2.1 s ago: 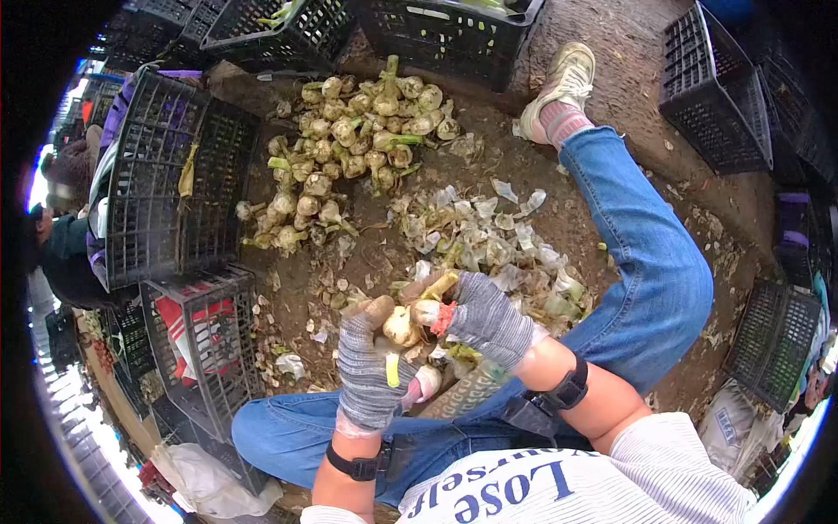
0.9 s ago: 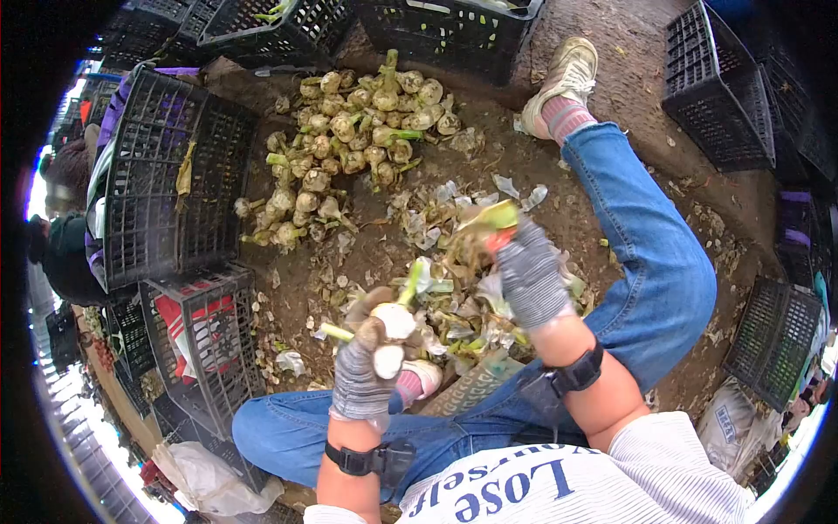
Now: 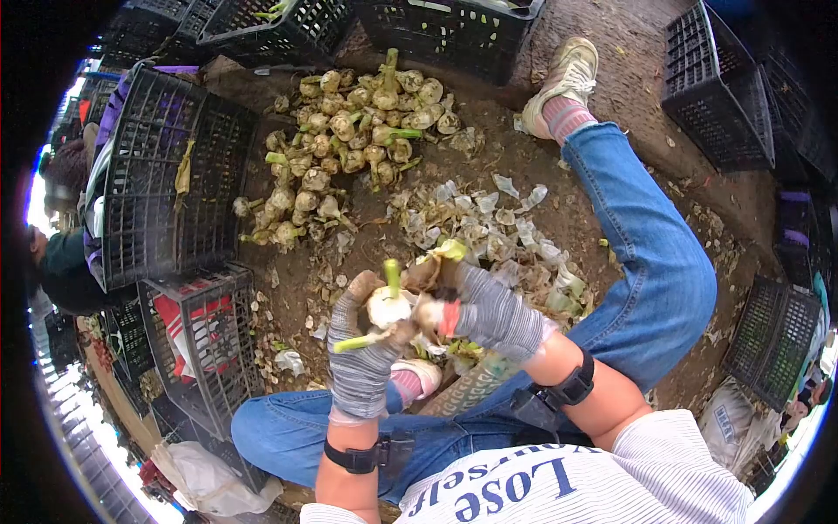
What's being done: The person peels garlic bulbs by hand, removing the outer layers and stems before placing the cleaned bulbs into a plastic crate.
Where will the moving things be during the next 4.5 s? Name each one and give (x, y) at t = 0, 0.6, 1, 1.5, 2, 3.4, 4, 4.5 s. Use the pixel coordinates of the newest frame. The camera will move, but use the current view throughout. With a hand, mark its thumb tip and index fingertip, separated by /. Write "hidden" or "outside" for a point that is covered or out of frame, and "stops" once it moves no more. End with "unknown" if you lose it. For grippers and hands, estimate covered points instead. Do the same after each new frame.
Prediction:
garlic bulb with green stem: (382, 341) (387, 352) (387, 343) (374, 337) (377, 344) (370, 354) (376, 347) (365, 335)
garlic bulb with green stem: (389, 308) (400, 311) (400, 312) (397, 304) (413, 307) (392, 343) (384, 325) (357, 305)
left hand: (411, 324)/(373, 279) (398, 331)/(389, 285) (415, 333)/(387, 291) (395, 315)/(378, 297) (411, 325)/(391, 303) (369, 335)/(377, 321) (348, 317)/(364, 298) (338, 314)/(360, 298)
right hand: (421, 310)/(411, 280) (437, 286)/(439, 272) (422, 317)/(417, 290) (417, 317)/(418, 282) (429, 295)/(439, 270) (421, 338)/(408, 317) (420, 323)/(400, 287) (402, 368)/(397, 354)

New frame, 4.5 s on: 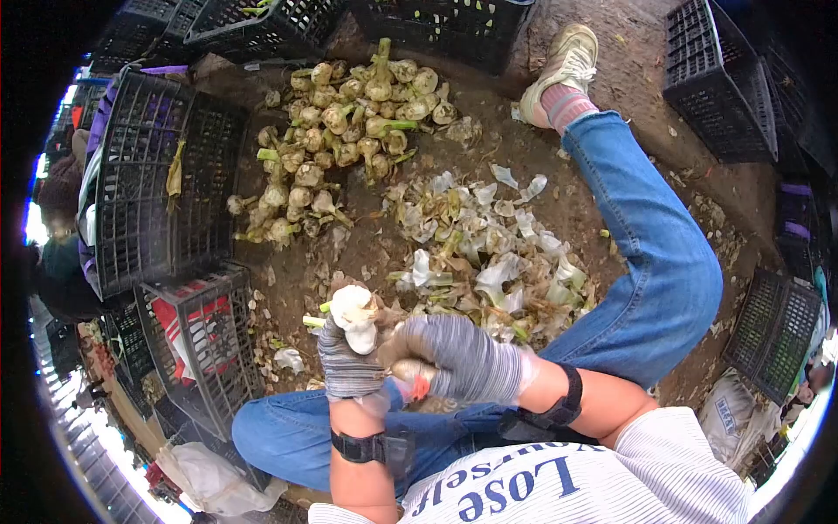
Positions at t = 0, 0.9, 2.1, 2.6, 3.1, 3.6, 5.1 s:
garlic bulb with green stem: (361, 337) (204, 130) hidden hidden hidden hidden hidden
garlic bulb with green stem: (352, 307) (211, 83) hidden hidden hidden hidden hidden
garlic bulb with thick stem: hidden hidden (398, 308) (375, 329) (395, 324) (342, 291) hidden
left hand: (333, 316)/(355, 298) (212, 99)/(197, 104) (428, 340)/(367, 275) (324, 301)/(396, 292) (397, 311)/(395, 288) (298, 313)/(318, 275) (315, 185)/(304, 179)
right hand: (399, 375)/(394, 359) (416, 300)/(410, 288) (421, 293)/(418, 272) (429, 322)/(413, 298) (444, 290)/(424, 289) (522, 207)/(514, 180) (427, 254)/(423, 243)

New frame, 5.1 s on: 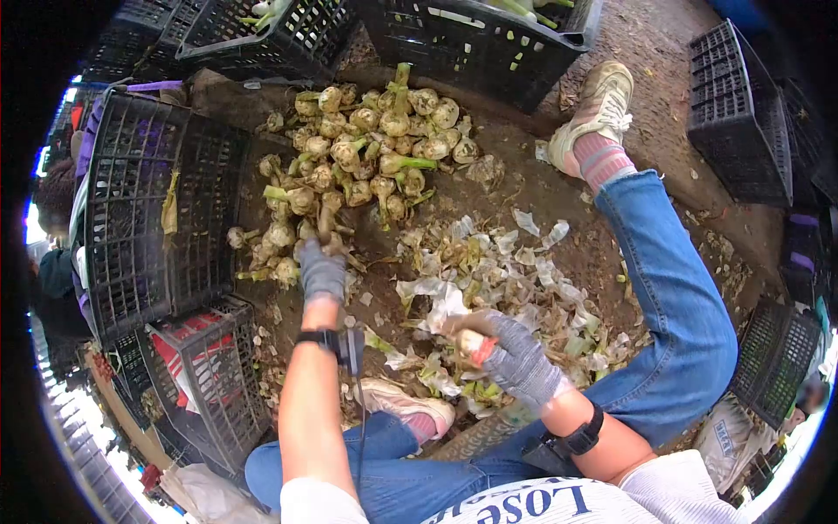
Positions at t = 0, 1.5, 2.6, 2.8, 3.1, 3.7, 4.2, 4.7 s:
garlic bulb with green stem: (325, 236) (418, 432) (445, 425) (420, 412) (437, 411) (421, 414) (410, 381) (432, 413)
left hand: (327, 234)/(313, 223) (355, 424)/(435, 399) (435, 390)/(429, 374) (437, 413)/(427, 387) (431, 413)/(427, 398) (387, 428)/(385, 392) (383, 407)/(374, 369) (401, 432)/(384, 404)
right hand: (464, 345)/(457, 327) (466, 423)/(451, 397) (471, 425)/(453, 410) (473, 394)/(453, 380) (487, 387)/(464, 370) (467, 434)/(453, 372) (505, 380)/(495, 328) (504, 362)/(489, 350)

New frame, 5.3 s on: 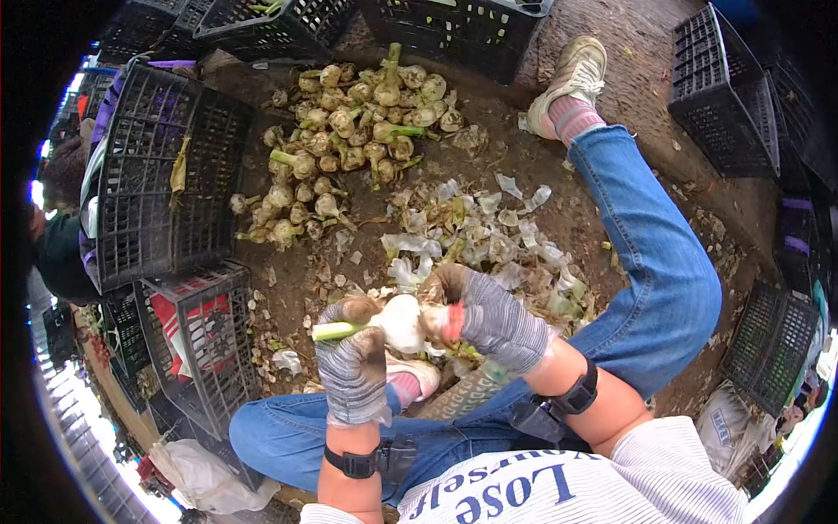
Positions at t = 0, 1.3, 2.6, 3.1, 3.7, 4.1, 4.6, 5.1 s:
garlic bulb with green stem: (375, 152) (375, 152) (392, 252) (405, 322) (408, 307) (404, 303) (359, 275) (392, 313)
left hand: (371, 340)/(354, 309) (364, 332)/(360, 298) (416, 272)/(379, 224) (441, 350)/(390, 297) (382, 287)/(391, 281) (397, 306)/(383, 278) (328, 298)/(339, 270) (357, 321)/(377, 302)
right hand: (423, 307)/(422, 304) (417, 313)/(412, 283) (427, 283)/(425, 256) (435, 313)/(420, 294) (438, 299)/(437, 296) (447, 286)/(432, 285) (458, 295)/(467, 225) (500, 232)/(495, 229)

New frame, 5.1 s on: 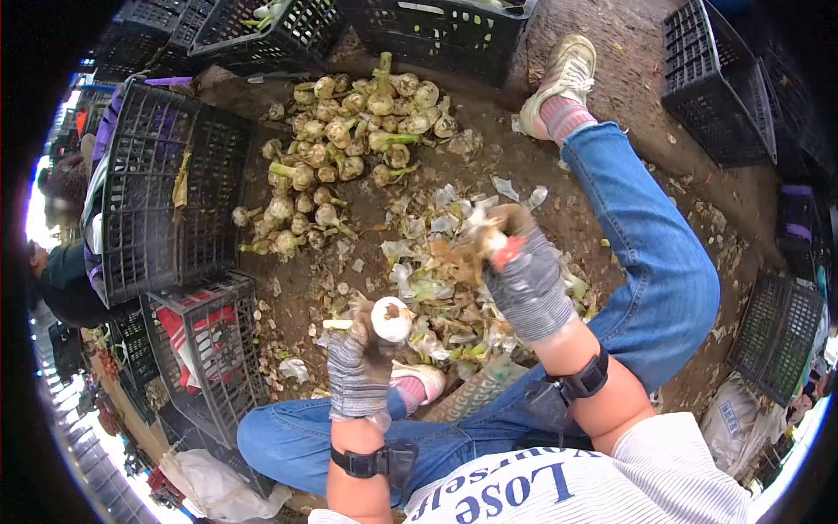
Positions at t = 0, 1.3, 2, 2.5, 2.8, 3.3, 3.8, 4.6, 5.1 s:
garlic bulb with green stem: (390, 318) (365, 211) (381, 324) (398, 378) (395, 350) (381, 356) (385, 361) (380, 362) (374, 350)
garlic bulb with green stem: (382, 176) (382, 176) (416, 300) (399, 336) (404, 309) (408, 323) (397, 317) (392, 312) (395, 303)
left hand: (356, 326)/(375, 308) (374, 183)/(357, 183) (432, 313)/(399, 270) (386, 344)/(406, 316) (387, 316)/(393, 294) (388, 333)/(372, 282) (399, 333)/(391, 303) (407, 336)/(373, 293) (391, 315)/(374, 298)
right hand: (488, 235)/(485, 232) (451, 262)/(448, 247) (427, 284)/(423, 271) (429, 331)/(414, 320) (427, 318)/(423, 288) (435, 311)/(430, 282) (439, 310)/(430, 302) (425, 324)/(420, 295) (417, 334)/(422, 295)

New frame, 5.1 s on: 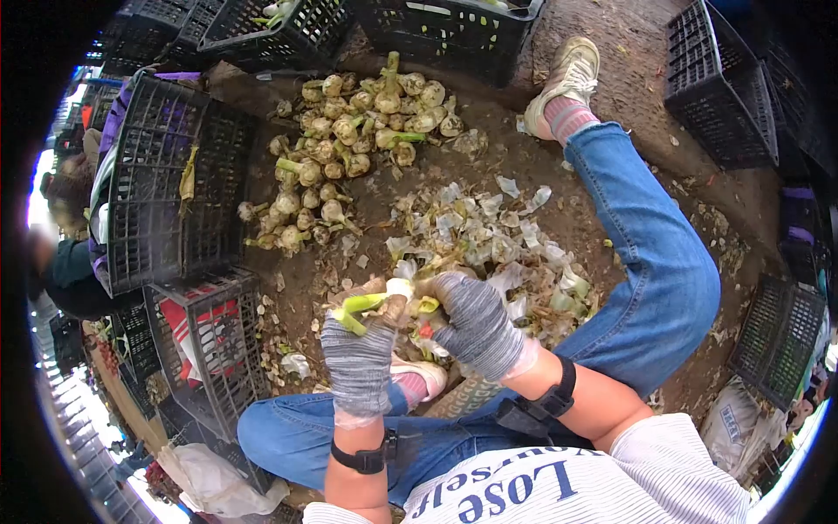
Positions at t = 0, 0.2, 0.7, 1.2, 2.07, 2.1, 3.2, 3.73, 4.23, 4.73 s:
garlic bulb with green stem: (377, 341) (379, 345) (372, 321) (392, 316) (217, 17) outside hidden hidden hidden hidden
garlic bulb with green stem: (399, 296) (401, 314) (369, 276) (394, 270) outside outside hidden hidden hidden hidden
garlic bulb with thick stem: hidden hidden hidden hidden hidden hidden (395, 294) (403, 322) (403, 304) (395, 322)
left hand: (395, 305)/(379, 288) (373, 315)/(368, 296) (320, 292)/(348, 271) (350, 280)/(378, 262) (171, 32)/(201, 30) (186, 30)/(210, 32) (420, 328)/(371, 268) (435, 344)/(385, 306) (372, 305)/(398, 279) (379, 317)/(391, 283)
right hand: (421, 324)/(427, 286) (445, 275)/(448, 264) (412, 326)/(409, 299) (418, 315)/(414, 292) (431, 295)/(440, 278) (431, 294)/(436, 277) (430, 290)/(418, 269) (427, 311)/(419, 299) (431, 307)/(424, 288) (463, 284)/(432, 289)

